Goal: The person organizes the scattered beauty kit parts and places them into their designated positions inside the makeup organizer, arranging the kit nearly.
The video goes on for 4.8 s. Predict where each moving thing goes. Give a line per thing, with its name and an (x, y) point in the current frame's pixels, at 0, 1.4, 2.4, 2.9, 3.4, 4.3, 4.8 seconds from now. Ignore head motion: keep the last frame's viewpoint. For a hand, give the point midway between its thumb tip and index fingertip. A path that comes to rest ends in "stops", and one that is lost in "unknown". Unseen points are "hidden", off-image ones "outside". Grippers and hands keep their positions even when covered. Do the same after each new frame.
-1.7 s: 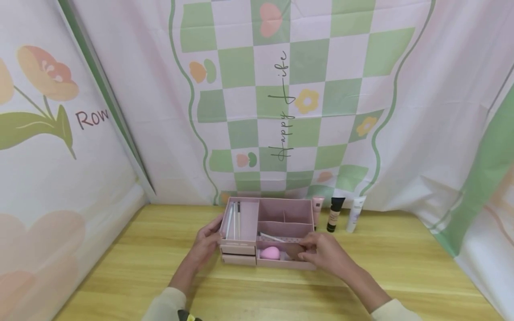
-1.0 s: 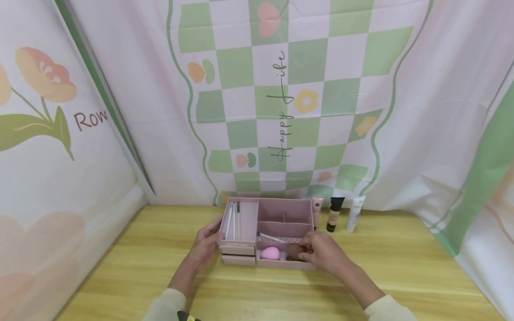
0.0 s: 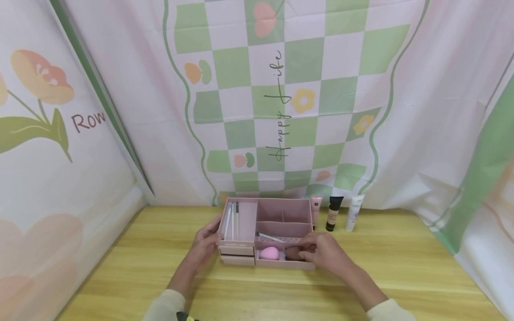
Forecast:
white cosmetic tube: (353, 213) (353, 213) (354, 214) (356, 214) (356, 211) (354, 197) (345, 191)
right hand: (309, 250) (379, 199) (364, 198) (367, 199) (369, 194) (366, 179) (357, 171)

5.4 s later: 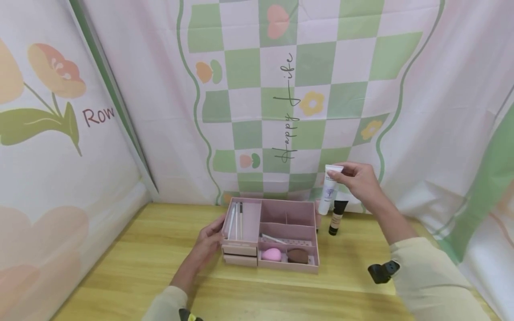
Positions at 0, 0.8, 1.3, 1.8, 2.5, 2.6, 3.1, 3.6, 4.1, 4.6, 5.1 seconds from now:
white cosmetic tube: (328, 190) (298, 192) (286, 200) (284, 208) (284, 214) stops
right hand: (340, 169) (307, 174) (296, 183) (293, 196) (292, 205) (292, 205) (296, 201) (306, 195) (326, 190) (345, 185) (353, 189)

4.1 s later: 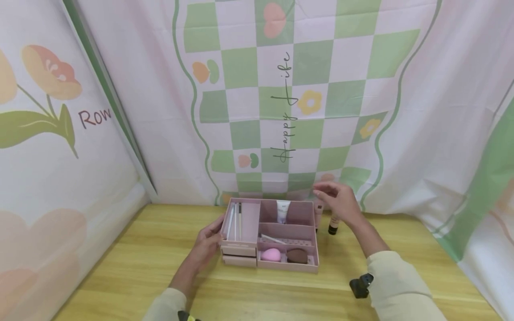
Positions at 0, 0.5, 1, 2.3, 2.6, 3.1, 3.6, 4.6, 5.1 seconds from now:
black and beige foundation tube: (334, 222) (334, 222) (334, 222) (334, 217) (334, 217) (334, 217) (335, 217) (333, 207) (334, 204)
right hand: (325, 189) (344, 184) (352, 188) (347, 203) (348, 204) (348, 203) (348, 203) (349, 193) (349, 189)

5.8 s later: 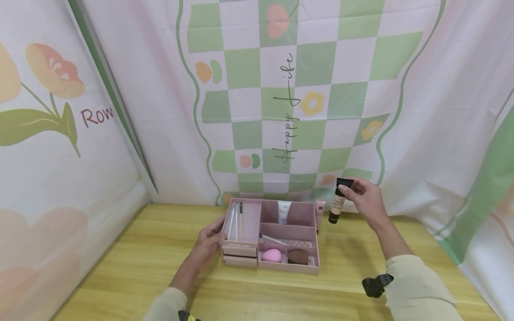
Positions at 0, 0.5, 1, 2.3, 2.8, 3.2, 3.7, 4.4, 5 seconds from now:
black and beige foundation tube: (338, 202) (335, 199) (327, 198) (303, 204) (299, 208) (296, 211) stops
right hand: (351, 186) (349, 183) (339, 181) (313, 189) (308, 194) (306, 198) (305, 205) stops

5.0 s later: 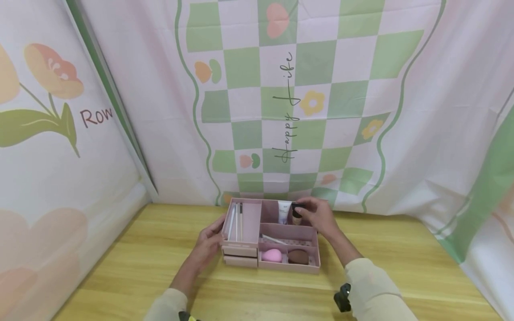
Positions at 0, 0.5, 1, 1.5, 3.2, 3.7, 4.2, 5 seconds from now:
pink cosmetic tube: (318, 220) (318, 220) (318, 220) (318, 220) (319, 214) (319, 215) (320, 214) (324, 210)
right hand: (308, 206) (311, 204) (320, 203) (330, 205) (331, 203) (330, 204) (333, 203) (339, 196)

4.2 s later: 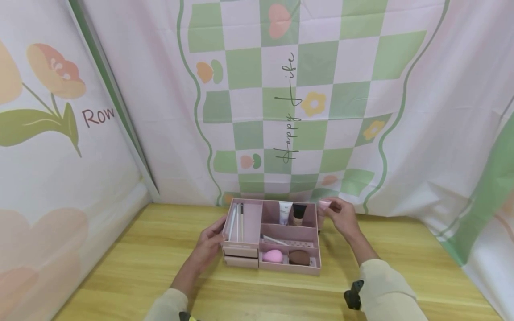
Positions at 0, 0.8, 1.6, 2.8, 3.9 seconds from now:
pink cosmetic tube: (321, 215) (325, 211) (326, 203) (319, 204) (312, 216)
right hand: (334, 204) (340, 197) (343, 188) (334, 188) (323, 209)

